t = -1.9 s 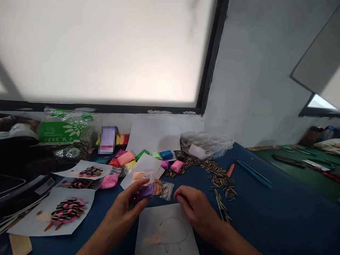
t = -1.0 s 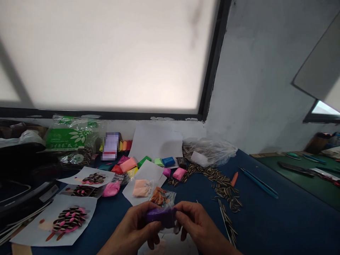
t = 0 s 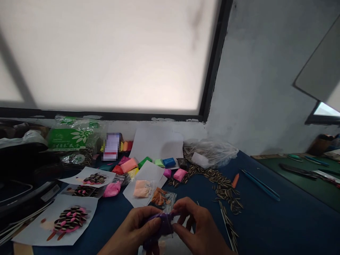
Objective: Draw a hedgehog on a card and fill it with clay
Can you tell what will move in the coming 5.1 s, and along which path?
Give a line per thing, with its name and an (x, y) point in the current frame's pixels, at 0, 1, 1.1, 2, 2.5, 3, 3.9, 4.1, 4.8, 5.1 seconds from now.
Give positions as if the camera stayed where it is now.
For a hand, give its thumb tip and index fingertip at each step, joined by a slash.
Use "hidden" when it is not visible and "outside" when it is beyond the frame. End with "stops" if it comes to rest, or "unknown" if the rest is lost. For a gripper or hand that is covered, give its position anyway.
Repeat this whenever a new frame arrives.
bag of purple clay: (161, 224) (158, 230) (158, 230) (159, 234) (156, 232) (154, 233) (155, 220) (157, 222) (130, 212) (119, 207)
piece of purple clay: hidden hidden hidden hidden (177, 235) (177, 238) (188, 230) (189, 228) (181, 220) (179, 211)
left hand: (166, 213)/(167, 223) (166, 221)/(164, 219) (166, 220)/(164, 218) (169, 233)/(169, 231) (176, 232)/(166, 228) (176, 236)/(161, 233) (169, 228)/(168, 215) (170, 235)/(169, 221) (145, 201)/(142, 211) (133, 198)/(136, 189)
right hand: (173, 226)/(170, 215) (165, 248)/(159, 227) (165, 247)/(159, 228) (172, 246)/(165, 237) (175, 238)/(170, 239) (168, 245)/(166, 249) (166, 234)/(173, 233) (168, 227)/(177, 239) (176, 231)/(172, 229) (172, 219)/(174, 216)

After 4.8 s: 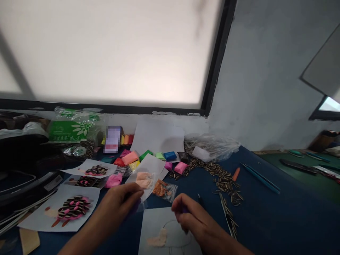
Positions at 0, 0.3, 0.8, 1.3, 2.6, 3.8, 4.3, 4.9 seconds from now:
bag of purple clay: (133, 202) (121, 196) (119, 203) stops
piece of purple clay: (183, 210) (181, 202) (174, 221) (174, 205) (177, 205) (172, 229) (172, 233) (172, 238)
bag of orange-brown clay: (165, 190) (165, 190) (165, 190) (165, 190) (162, 181) stops
left hand: (148, 192)/(145, 201) (135, 189)/(138, 181) (182, 220)/(174, 230) (157, 200)/(157, 205) (166, 190)/(169, 192) (180, 235)/(171, 227) (178, 242)/(173, 246) (179, 250)/(172, 251)
right hand: (178, 221)/(174, 219) (174, 210)/(176, 207) (166, 236)/(173, 228) (172, 206)/(176, 208) (176, 206)/(176, 207) (175, 227)/(176, 235) (172, 228)/(175, 236) (172, 241)/(170, 237)

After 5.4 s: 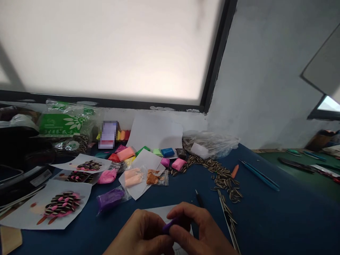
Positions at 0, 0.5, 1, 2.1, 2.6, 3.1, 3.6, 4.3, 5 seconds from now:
piece of purple clay: (169, 226) (172, 226) (174, 227) (174, 232) (176, 233) (173, 234) (171, 226) (170, 227) (170, 233)
left hand: (175, 240)/(171, 245) (177, 224)/(177, 236) (180, 234)/(183, 233) (176, 243)/outside (171, 240)/(176, 253) (176, 237)/outside (174, 227)/(171, 246) (177, 248)/(174, 245) (178, 226)/(177, 237)
right hand: (169, 225)/(166, 225) (172, 216)/(173, 229) (171, 218)/(172, 230) (168, 217)/(171, 232) (169, 217)/(172, 231) (168, 223)/(166, 236) (171, 215)/(164, 218) (171, 221)/(177, 232) (169, 222)/(171, 231)

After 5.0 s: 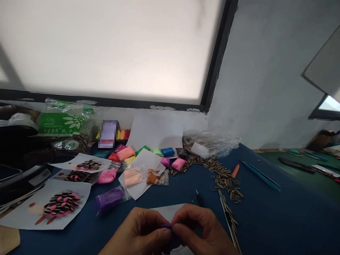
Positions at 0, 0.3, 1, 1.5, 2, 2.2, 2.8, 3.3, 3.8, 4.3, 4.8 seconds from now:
piece of purple clay: (171, 234) (167, 224) (165, 222) (166, 232) (165, 239) (167, 220) (164, 226) (166, 225) (169, 231) (171, 231) (173, 230)
left hand: (178, 227)/(177, 238) (177, 228)/(175, 224) (177, 219)/(172, 232) (176, 217)/(175, 214) (178, 216)/(172, 232) (179, 224)/(174, 208) (180, 235)/(170, 235) (179, 235)/(170, 238) (180, 238)/(174, 245) (184, 243)/(180, 249) (181, 232)/(180, 250)
right hand: (169, 223)/(171, 232) (170, 221)/(171, 227) (167, 228)/(156, 216) (169, 226)/(173, 226) (165, 225)/(172, 228) (169, 216)/(175, 227) (171, 221)/(178, 236) (173, 218)/(174, 232) (171, 219)/(170, 222) (171, 218)/(172, 227) (173, 216)/(170, 222)

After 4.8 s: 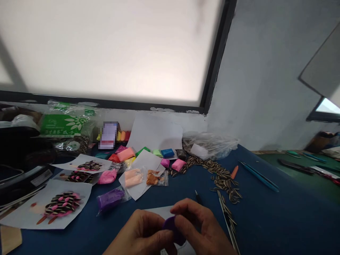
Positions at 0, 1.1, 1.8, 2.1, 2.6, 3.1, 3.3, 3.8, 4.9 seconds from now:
piece of purple clay: (173, 229) (177, 237) (172, 225) (170, 226) (168, 223) (165, 224) (164, 225) (166, 229) (164, 224)
left hand: (181, 230)/(180, 248) (183, 238)/(180, 245) (171, 212)/(167, 226) (169, 210)/(170, 215) (173, 218)/(171, 220) (175, 221)/(170, 228) (174, 222)/(169, 230) (174, 218)/(171, 225) (175, 239)/(170, 215)
right hand: (172, 214)/(170, 221) (167, 222)/(175, 234) (169, 221)/(169, 218) (166, 240)/(169, 236) (163, 237)/(167, 243) (172, 226)/(158, 215) (170, 224)/(154, 218) (169, 224)/(171, 229) (166, 217)/(170, 229)

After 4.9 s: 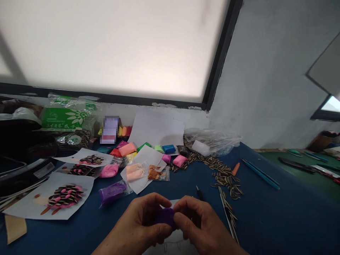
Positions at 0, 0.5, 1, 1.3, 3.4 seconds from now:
piece of purple clay: (166, 217) (167, 220) (173, 216) (178, 213) (175, 221)
left hand: (177, 232)/(172, 210) (167, 233)/(169, 205) (164, 226)/(165, 201) (152, 203)/(157, 201) (172, 212)/(169, 212)
right hand: (169, 211)/(172, 222) (169, 213)/(170, 215) (173, 208)/(175, 218) (177, 203)/(176, 210) (170, 205)/(168, 217)

